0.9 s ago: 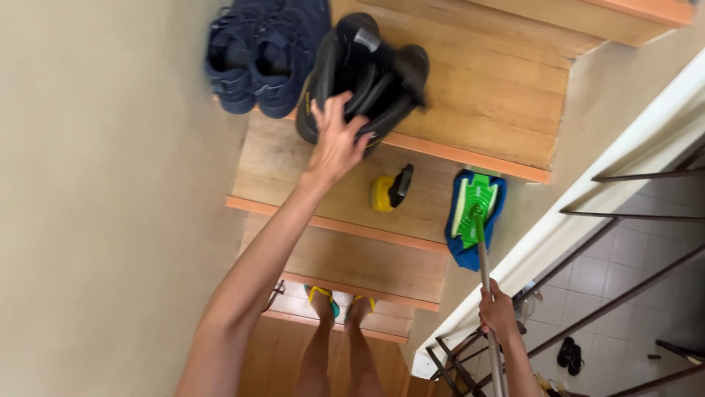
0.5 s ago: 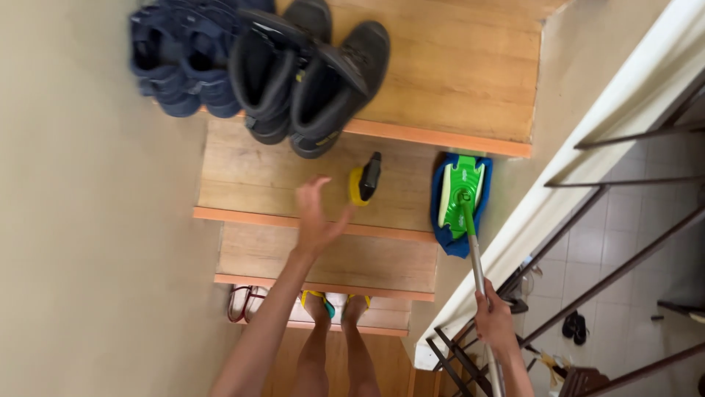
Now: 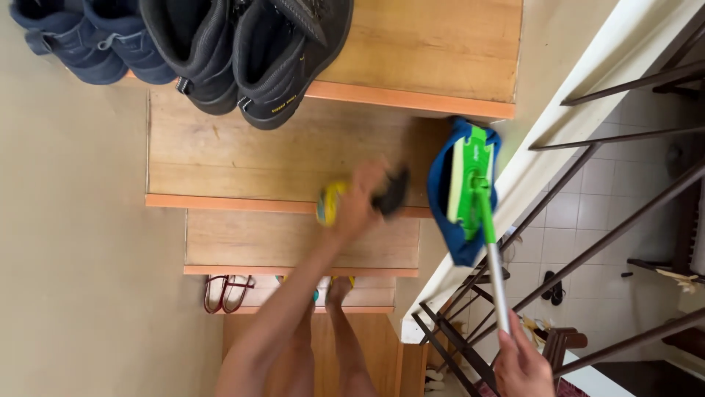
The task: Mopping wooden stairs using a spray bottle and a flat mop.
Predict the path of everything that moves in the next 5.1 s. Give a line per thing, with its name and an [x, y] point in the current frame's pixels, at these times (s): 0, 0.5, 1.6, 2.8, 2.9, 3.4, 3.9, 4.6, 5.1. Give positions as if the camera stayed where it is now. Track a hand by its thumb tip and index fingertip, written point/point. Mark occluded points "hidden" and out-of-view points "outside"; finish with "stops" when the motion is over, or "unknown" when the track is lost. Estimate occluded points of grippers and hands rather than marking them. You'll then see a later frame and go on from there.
yellow spray bottle with black nozzle: [358, 200] [374, 281] [281, 278] [178, 326] [179, 331] [209, 302] [219, 297] [242, 290] [346, 257]
green flat mop with blue cloth: [476, 198] [561, 161] [445, 187] [220, 169] [170, 162] [368, 173] [341, 191] [255, 174] [424, 203]
left hand: [378, 202]/[383, 166] [401, 280]/[403, 257] [306, 266]/[290, 249] [187, 298]/[169, 288] [189, 303]/[170, 294] [227, 279]/[188, 256] [235, 279]/[206, 254] [249, 273]/[243, 258] [353, 269]/[352, 239]
right hand: [498, 335]/[498, 315] [565, 344]/[570, 309] [475, 321]/[476, 303] [273, 238]/[268, 215] [232, 224]/[230, 216] [394, 271]/[393, 244] [370, 293]/[378, 254] [294, 245]/[291, 230] [438, 292]/[439, 279]

